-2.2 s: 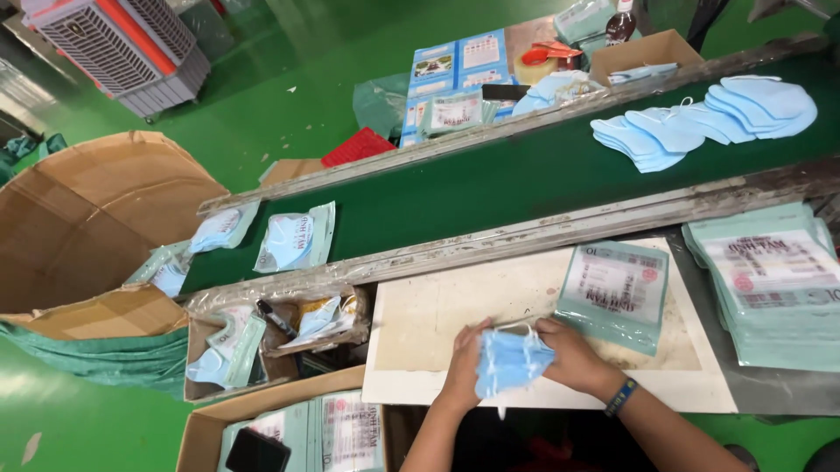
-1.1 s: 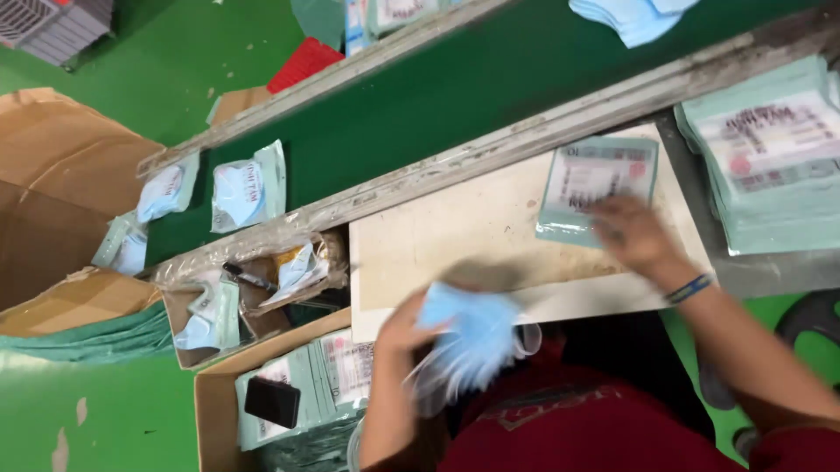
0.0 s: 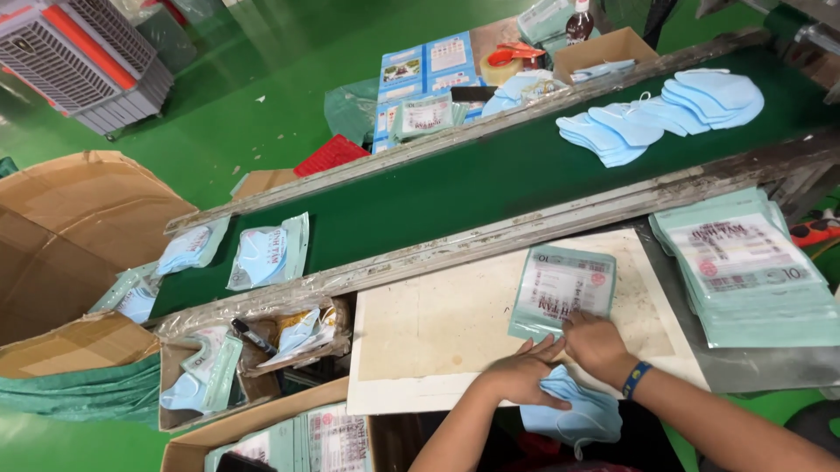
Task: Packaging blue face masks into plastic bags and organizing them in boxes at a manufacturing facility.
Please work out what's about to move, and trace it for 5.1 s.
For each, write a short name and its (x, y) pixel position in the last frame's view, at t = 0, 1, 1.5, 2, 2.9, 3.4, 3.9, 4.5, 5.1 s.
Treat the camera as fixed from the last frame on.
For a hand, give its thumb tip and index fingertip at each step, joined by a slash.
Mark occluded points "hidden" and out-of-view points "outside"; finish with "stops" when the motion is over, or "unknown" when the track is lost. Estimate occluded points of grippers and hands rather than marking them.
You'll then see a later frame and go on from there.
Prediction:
stack of blue face masks: (572, 409) (510, 364) (515, 349) (528, 326) (578, 400) (480, 324) (245, 215) stops
printed plastic mask bag: (564, 294) (592, 322) (588, 303) (558, 309) (572, 391) (484, 319) (251, 212) stops
stack of blue face masks: (622, 128) (622, 128) (622, 128) (622, 128) (622, 128) (622, 128) (622, 126) (552, 150) (549, 175)
left hand: (565, 416)/(540, 383) (495, 356)/(496, 339) (501, 342)/(498, 325) (515, 351)/(520, 337) (528, 374)/(523, 362) (421, 329)/(422, 322) (440, 329)/(432, 317) (520, 151)/(488, 166) (548, 186)/(512, 134)
right hand: (570, 344)/(571, 334) (538, 328)/(531, 320) (532, 326)/(527, 302) (517, 367)/(505, 330) (573, 355)/(580, 352) (591, 296)/(584, 292) (641, 137)/(667, 116) (572, 153)/(596, 140) (577, 184)/(569, 168)

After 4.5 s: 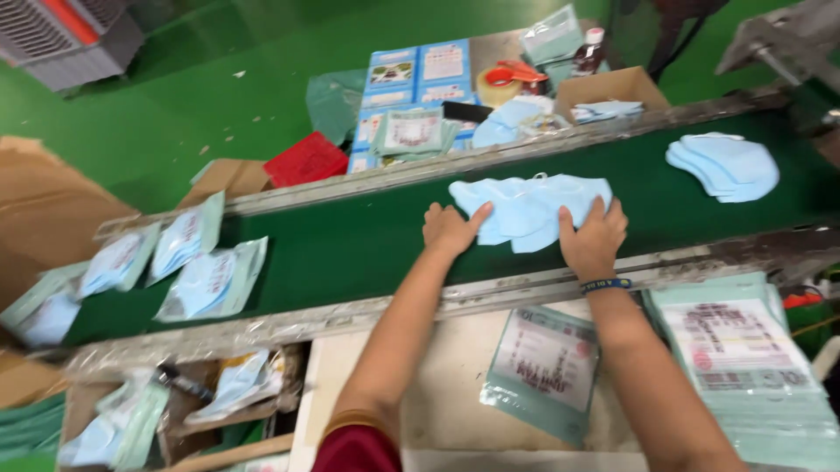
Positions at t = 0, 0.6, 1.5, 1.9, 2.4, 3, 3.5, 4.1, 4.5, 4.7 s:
stack of blue face masks: (532, 210) (529, 266) (441, 440) (435, 452) (451, 471) (465, 466) outside outside outside outside
printed plastic mask bag: (542, 368) (542, 368) (542, 368) (542, 368) (542, 368) (542, 368) (520, 343) (529, 341) (531, 348) (568, 374)
left hand: (496, 208)/(460, 215) (526, 271)/(487, 199) (458, 441)/(437, 378) (466, 459)/(447, 397) (464, 444)/(459, 400) (487, 464)/(471, 406) outside (532, 467)/(521, 391) (516, 468)/(514, 422) (479, 443)/(480, 420)
right hand: (553, 213)/(580, 200) (558, 263)/(550, 239) (474, 448)/(469, 381) (483, 431)/(476, 408) (494, 427)/(483, 402) (500, 420)/(492, 400) (523, 400)/(516, 385) (537, 386)/(528, 370) (528, 355)/(517, 354) (544, 370)/(534, 365)

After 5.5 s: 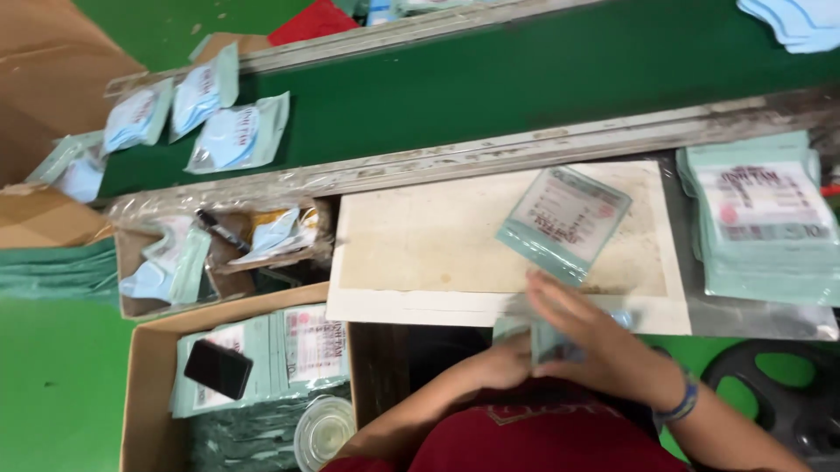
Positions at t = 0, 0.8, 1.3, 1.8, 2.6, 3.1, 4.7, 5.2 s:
stack of blue face masks: (571, 341) (575, 359) hidden hidden hidden hidden hidden hidden
printed plastic mask bag: (564, 338) (582, 345) hidden hidden hidden hidden hidden hidden
bundle of empty plastic bags: (185, 256) (185, 256) (184, 245) (116, 222) (528, 236) (567, 253) hidden hidden
bunch of loose blue face masks: (147, 281) (147, 281) (147, 281) (147, 281) (147, 281) (147, 281) (170, 269) (189, 246)
left hand: (547, 349)/(565, 342) (538, 342)/(529, 335) (181, 248)/(141, 232) (186, 241)/(162, 230) (209, 282)/(211, 279) (219, 264)/(212, 258) (211, 287)/(173, 246) (141, 259)/(142, 242)
right hand: (537, 359)/(517, 308) (587, 319)/(589, 314) (629, 243)/(627, 244) (565, 215)/(549, 189) (539, 238)/(535, 225) (540, 237)/(516, 262) unknown

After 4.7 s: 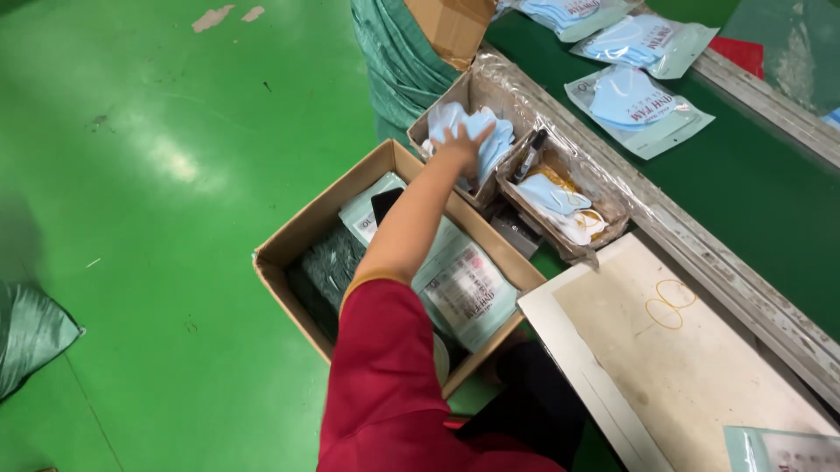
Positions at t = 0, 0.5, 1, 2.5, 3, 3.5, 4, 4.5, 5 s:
bundle of empty plastic bags: hidden hidden (767, 405) (675, 451) outside outside outside outside outside
left hand: (477, 182)/(493, 125) (457, 104)/(471, 93) (648, 309)/(659, 267) (679, 439)/(713, 425) outside/(741, 469) (689, 449)/(727, 450) outside outside (701, 457)/(737, 447)

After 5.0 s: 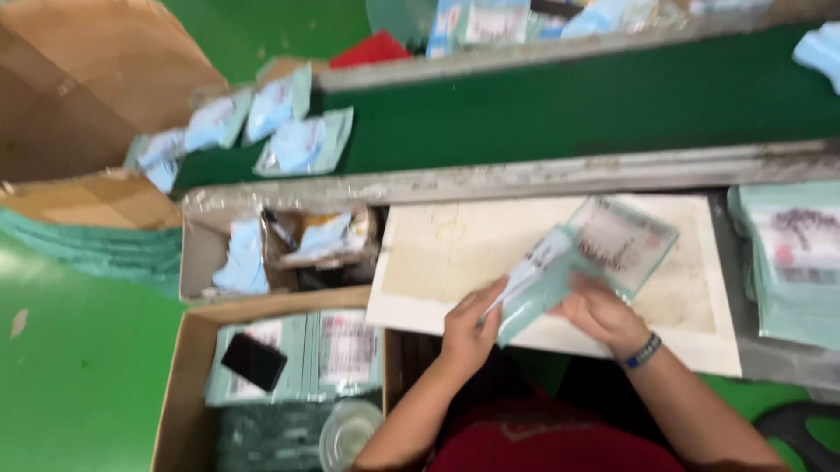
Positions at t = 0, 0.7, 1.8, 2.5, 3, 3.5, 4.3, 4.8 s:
bundle of empty plastic bags: (535, 283) (542, 265) (509, 307) (520, 351) (549, 334) (586, 337) hidden hidden
yellow rubber bands: (449, 220) (449, 220) (436, 232) (522, 331) (529, 323) hidden hidden hidden
bunch of loose blue face masks: (243, 258) (243, 258) (243, 258) (243, 258) (243, 258) (243, 258) (243, 258) (266, 260)
left hand: (500, 309)/(503, 283) (526, 313)/(532, 288) (448, 242)/(446, 240) (517, 343)/(515, 335) (486, 323)/(496, 326) (521, 363)/(532, 362) (305, 255)/(306, 247) (243, 252)/(242, 249)
right hand: (579, 265)/(547, 251) (541, 280)/(529, 268) (548, 297)/(539, 279) (565, 337)/(545, 329) (606, 329)/(587, 322) (608, 321)/(594, 306) unknown

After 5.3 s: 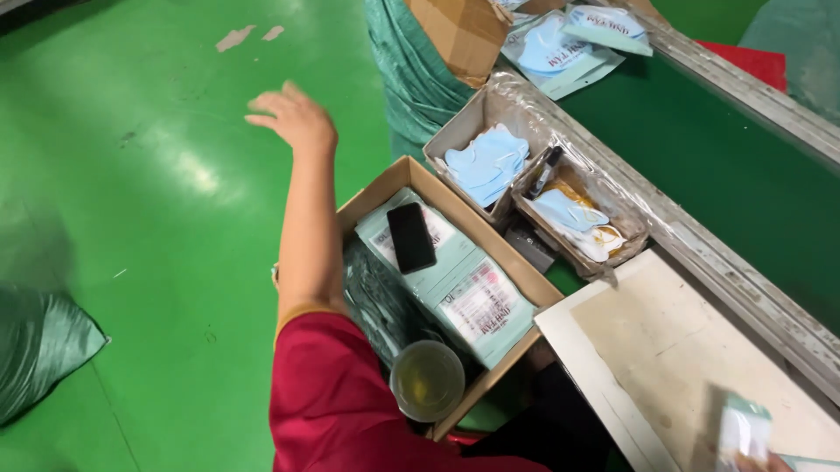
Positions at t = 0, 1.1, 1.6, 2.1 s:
bundle of empty plastic bags: (743, 433) (677, 390) stops
bunch of loose blue face masks: (487, 164) (481, 174) (479, 167) (535, 205)
left hand: (348, 105)/(329, 83) (466, 167)/(468, 152) (462, 160)/(464, 155) (490, 204)/(506, 181)

